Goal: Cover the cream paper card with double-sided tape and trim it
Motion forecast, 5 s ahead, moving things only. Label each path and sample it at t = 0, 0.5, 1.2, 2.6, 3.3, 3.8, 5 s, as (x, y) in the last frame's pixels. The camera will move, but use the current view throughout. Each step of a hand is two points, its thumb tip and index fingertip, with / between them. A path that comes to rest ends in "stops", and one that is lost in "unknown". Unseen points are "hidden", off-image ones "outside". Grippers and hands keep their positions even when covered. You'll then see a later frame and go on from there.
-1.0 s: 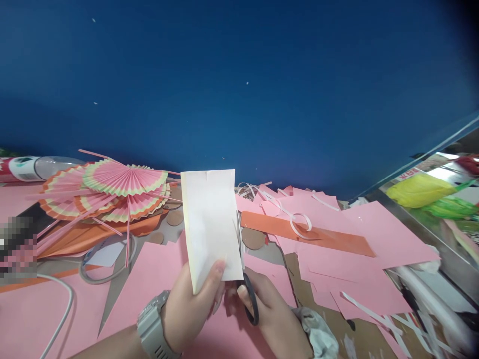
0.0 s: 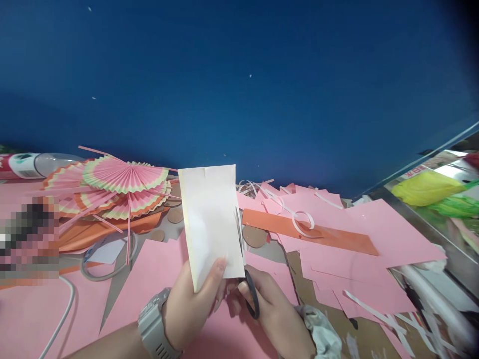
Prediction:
cream paper card: (211, 224) (211, 224) (210, 222) (212, 224) (213, 225) (214, 225) (194, 215)
left hand: (221, 255)/(216, 300) (222, 255)/(216, 296) (222, 254)/(216, 297) (222, 254)/(216, 295) (222, 255)/(218, 293) (224, 255)/(219, 290) (209, 244)/(204, 279)
right hand: (234, 275)/(224, 295) (235, 275)/(226, 297) (235, 273)/(229, 297) (236, 271)/(232, 298) (237, 270)/(232, 296) (236, 269)/(234, 295) (239, 294)/(216, 280)

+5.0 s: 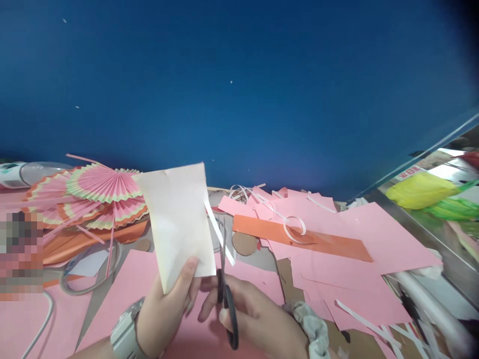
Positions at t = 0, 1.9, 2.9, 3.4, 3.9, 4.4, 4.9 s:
cream paper card: (178, 223) (175, 221) (175, 219) (191, 227) (209, 244) stops
black-handled scissors: (225, 284) (234, 253) (220, 268) (223, 273) (231, 266) (239, 260) (240, 259)
left hand: (193, 254)/(187, 291) (181, 248)/(181, 238) (183, 240)/(183, 237) (196, 250)/(200, 267) (215, 272)/(224, 274) (219, 280)/(222, 289) (219, 278)/(225, 284)
right hand: (215, 310)/(198, 293) (232, 268)/(224, 276) (223, 285)/(206, 291) (223, 287)/(206, 297) unknown

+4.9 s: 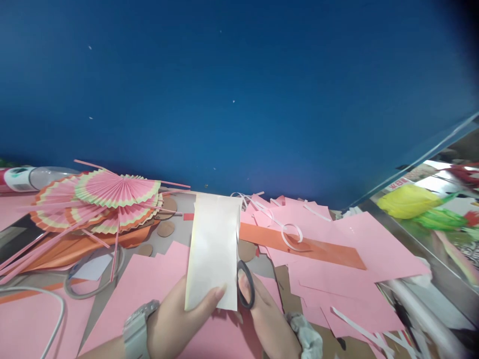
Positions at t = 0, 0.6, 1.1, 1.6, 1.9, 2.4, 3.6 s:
left hand: (221, 283)/(225, 290) (223, 281)/(227, 292) (224, 281)/(229, 293) (222, 283)/(230, 292) (220, 284)/(227, 281) (226, 287)/(229, 296) (225, 290)/(228, 300)

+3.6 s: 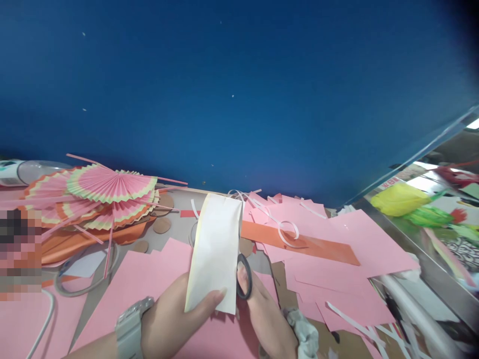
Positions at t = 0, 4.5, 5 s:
left hand: (222, 286)/(225, 297) (217, 292)/(220, 285) (217, 295)/(222, 285)

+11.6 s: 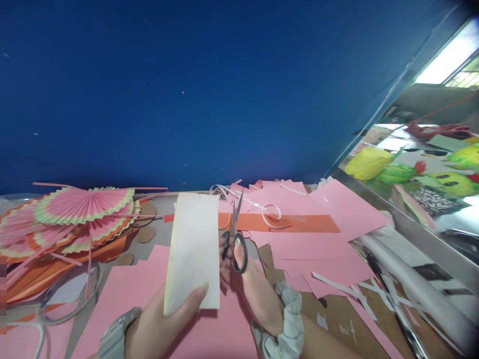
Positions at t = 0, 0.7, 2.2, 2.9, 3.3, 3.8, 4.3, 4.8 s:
cream paper card: (194, 251) (173, 241) (142, 238) (139, 239) (139, 239) (137, 239) (137, 238) (140, 237)
black-handled scissors: (234, 235) (220, 252) (196, 289) (197, 291) (197, 289) (195, 287) (195, 285) (193, 284)
left hand: (203, 282)/(209, 276) (196, 272)/(201, 270) (177, 267)/(181, 270) (175, 267)/(181, 265) (177, 266)/(183, 270) stops
right hand: (236, 239)/(214, 246) (200, 273)/(210, 272) (201, 306)/(187, 329) (202, 309)/(188, 332) (201, 309)/(191, 326) (198, 307)/(191, 328) (194, 309)/(191, 324) (192, 307)/(195, 323)

